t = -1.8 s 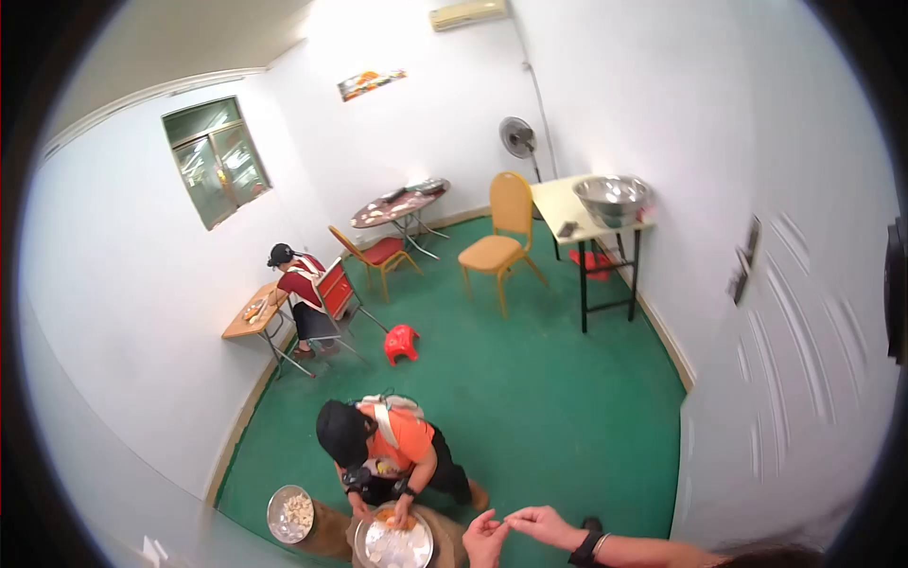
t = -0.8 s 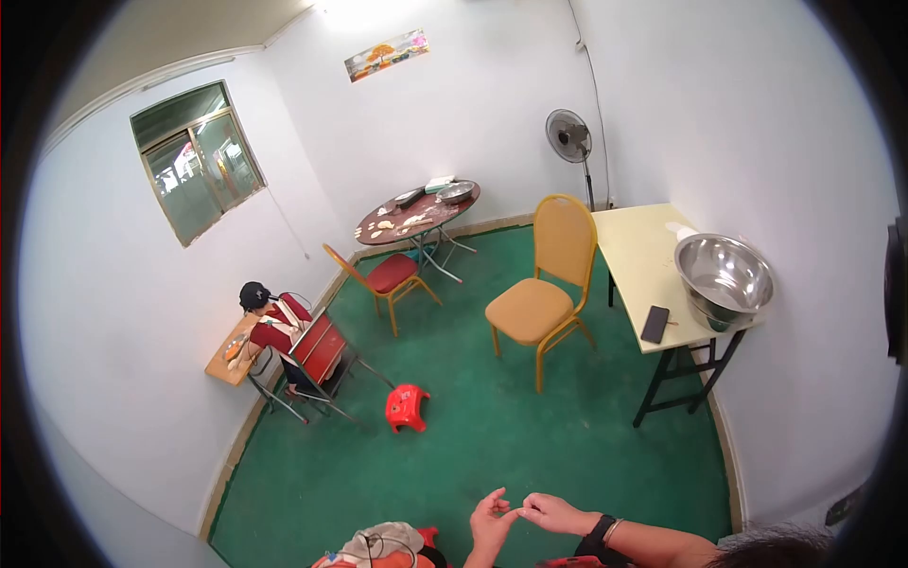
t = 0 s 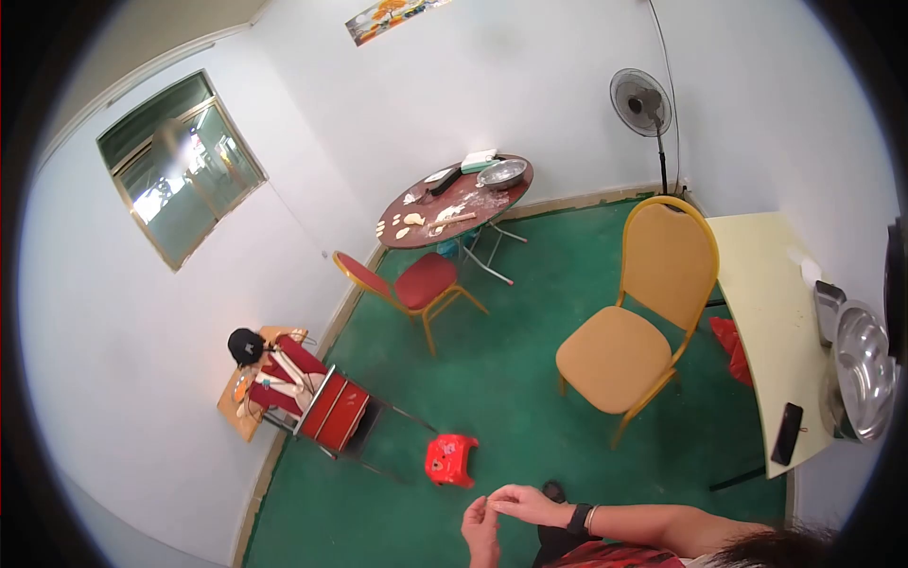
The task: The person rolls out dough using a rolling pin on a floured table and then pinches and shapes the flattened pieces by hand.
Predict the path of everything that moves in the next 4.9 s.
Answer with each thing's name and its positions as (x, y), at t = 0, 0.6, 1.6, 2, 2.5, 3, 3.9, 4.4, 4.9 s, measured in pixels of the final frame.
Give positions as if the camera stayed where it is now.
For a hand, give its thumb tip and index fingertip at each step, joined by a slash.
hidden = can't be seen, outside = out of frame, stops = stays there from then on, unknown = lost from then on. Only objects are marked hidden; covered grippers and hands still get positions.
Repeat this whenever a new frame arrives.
left hand: (493, 503)/(484, 498) (462, 365)/(451, 359) (428, 266)/(428, 270) (419, 247)/(418, 249) (423, 237)/(419, 240) (433, 226)/(429, 226) (434, 225)/(431, 223) (441, 228)/(438, 229) (430, 225)/(428, 225)
right hand: (493, 501)/(489, 499) (456, 352)/(463, 357) (450, 236)/(455, 241) (454, 217)/(456, 214) (454, 222)/(454, 218) (453, 220)/(454, 216) (456, 217)/(458, 213) (458, 218)/(462, 215) (454, 223)/(454, 220)

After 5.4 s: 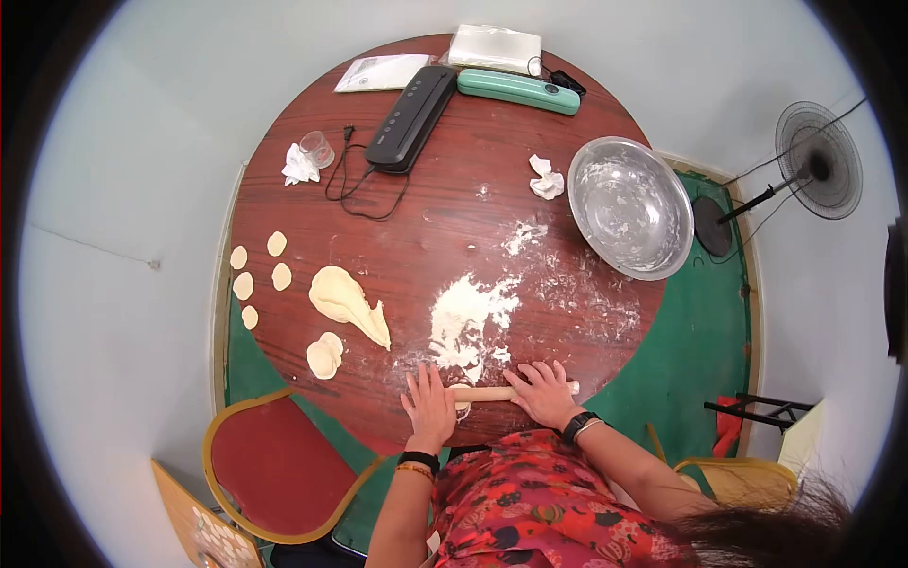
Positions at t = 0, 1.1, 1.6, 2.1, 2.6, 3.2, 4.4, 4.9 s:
wooden rolling pin: (504, 393) (502, 383) (521, 365) (513, 398) (512, 392) (516, 379) (510, 403) (510, 396)
left hand: (450, 392)/(431, 367) (439, 358)/(411, 338) (456, 382)/(446, 379) (436, 393)/(422, 382) (460, 362)/(444, 335) (445, 336)/(418, 317) (437, 399)/(422, 390) (456, 364)/(444, 338)
right hand: (515, 397)/(507, 372) (505, 393)/(503, 372) (518, 378)/(523, 359) (516, 408)/(514, 388) (516, 399)/(515, 370) (513, 386)/(517, 365) (514, 415)/(511, 396) (510, 405)/(511, 372)

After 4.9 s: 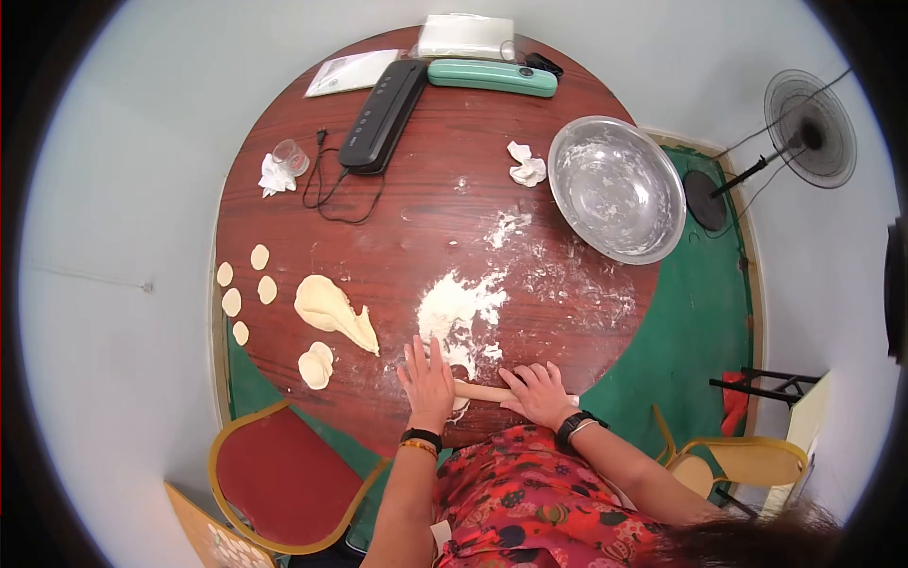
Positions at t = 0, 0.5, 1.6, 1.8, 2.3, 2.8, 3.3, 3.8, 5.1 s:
wooden rolling pin: (504, 395) (507, 382) (505, 401) (504, 397) (508, 381) (512, 376) (523, 371) (544, 379) (508, 381)
flat dough disc: (460, 402) (460, 402) (460, 402) (460, 402) (460, 402) (454, 376) (461, 364) (462, 359) (462, 383)
left hand: (446, 365)/(432, 339) (443, 335)/(418, 311) (444, 397)/(428, 381) (446, 379)/(427, 358) (454, 340)/(432, 312) (436, 378)/(417, 363) (455, 358)/(437, 341) (447, 354)/(444, 350) (452, 355)/(430, 329)
right hand: (504, 403)/(503, 370) (505, 391)/(507, 369) (507, 410)/(507, 394) (508, 407)/(504, 382) (509, 380)/(509, 353) (512, 388)/(513, 370) (524, 385)/(528, 365) (545, 394)/(550, 375) (513, 384)/(512, 362)

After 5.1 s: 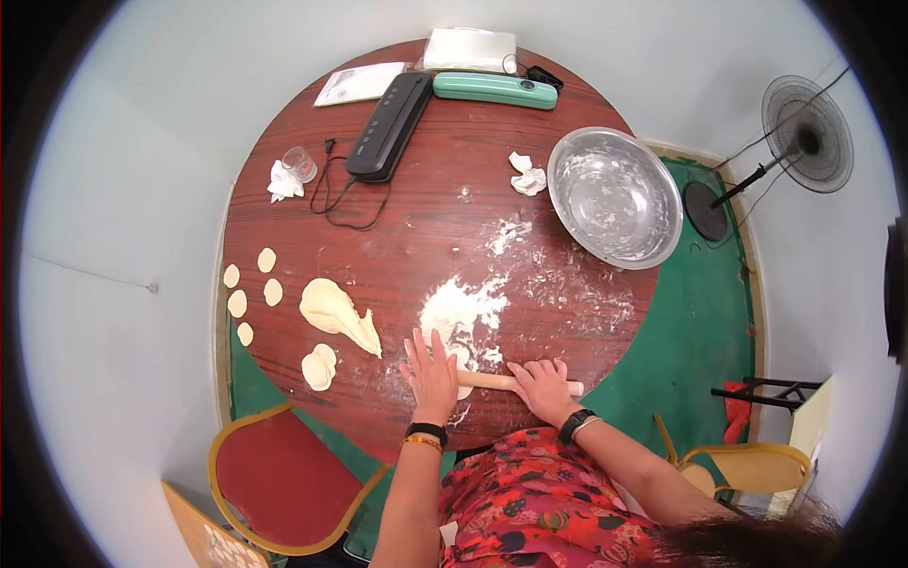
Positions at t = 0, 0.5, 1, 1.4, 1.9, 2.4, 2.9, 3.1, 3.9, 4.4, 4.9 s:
wooden rolling pin: (508, 383) (511, 374) (515, 370) (501, 400) (497, 385) (502, 377) (523, 367) (528, 372) stops
flat dough disc: (464, 389) (464, 389) (450, 390) (450, 391) (450, 391) (450, 391) (452, 391) (454, 391) (310, 367) stops
left hand: (454, 358)/(432, 332) (441, 357)/(411, 338) (468, 411)/(457, 395) (447, 416)/(429, 393) (449, 366)/(428, 341) (428, 375)/(402, 362) (448, 386)/(435, 381) (445, 384)/(435, 381) (313, 374)/(295, 372) (359, 363)/(356, 365) (379, 340)/(374, 347)
right hand: (513, 387)/(512, 365) (512, 386)/(514, 365) (515, 383)/(520, 363) (506, 411)/(501, 392) (501, 389)/(495, 363) (504, 390)/(504, 370) (523, 383)/(530, 364) (530, 388)/(537, 369) (533, 391)/(541, 378) stops

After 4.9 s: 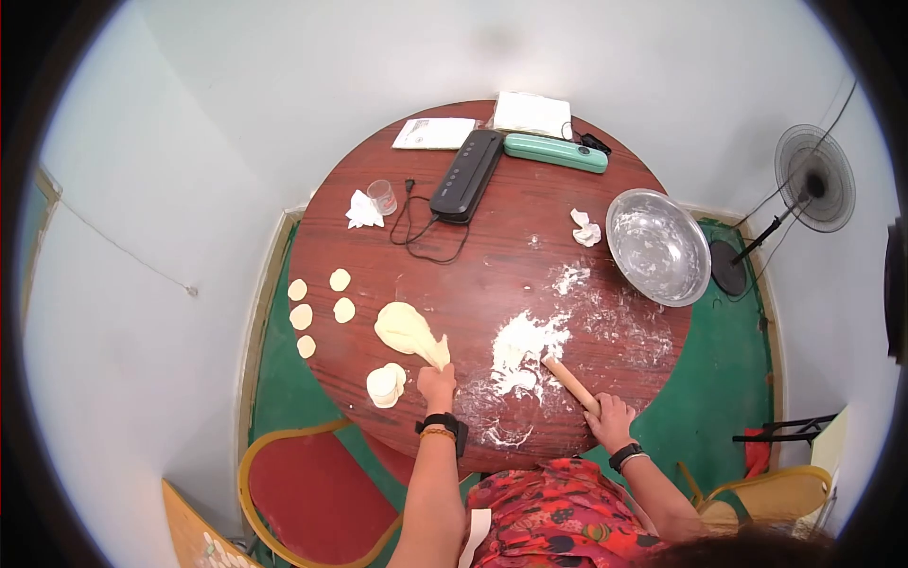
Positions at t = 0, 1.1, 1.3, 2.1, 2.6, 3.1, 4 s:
left hand: (448, 365)/(442, 372) (418, 349)/(421, 356) (440, 371)/(428, 378) (431, 370)/(451, 379) (444, 373)/(456, 376) (450, 371)/(456, 377) (453, 374)/(459, 374)

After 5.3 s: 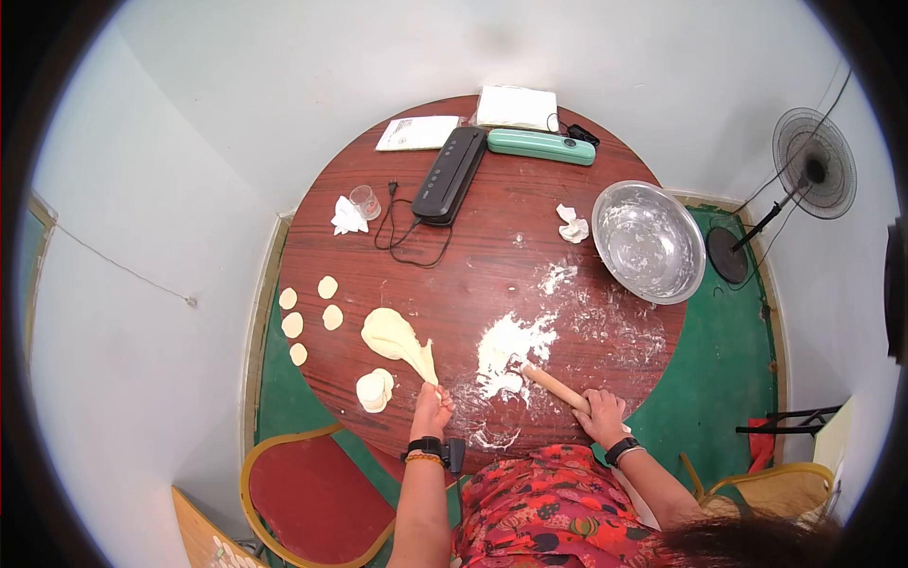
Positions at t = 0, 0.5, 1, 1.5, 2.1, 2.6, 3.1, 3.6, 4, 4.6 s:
wooden rolling pin: (576, 399) (577, 400) (577, 400) (578, 402) (578, 402) (578, 401) (577, 401) (577, 402) (548, 420) (547, 411)
small dough piece: hidden hidden (450, 404) (476, 400) (496, 390) (494, 392) (486, 392) (497, 409) stops
left hand: (434, 383)/(438, 390) (428, 383)/(444, 380) (446, 387)/(453, 393) (477, 401)/(472, 387) (493, 393)/(494, 387) (494, 394)/(488, 388) (487, 392)/(483, 388) (489, 406)/(485, 410) (485, 402)/(482, 392) (490, 390)/(488, 375)
right hand: (576, 413)/(584, 398) (576, 413)/(585, 398) (577, 413)/(585, 398) (576, 414)/(584, 397) (577, 415)/(584, 398) (577, 414)/(585, 398) (577, 414)/(585, 398) (576, 416)/(583, 400) (552, 432)/(554, 415) (554, 419)/(552, 397)

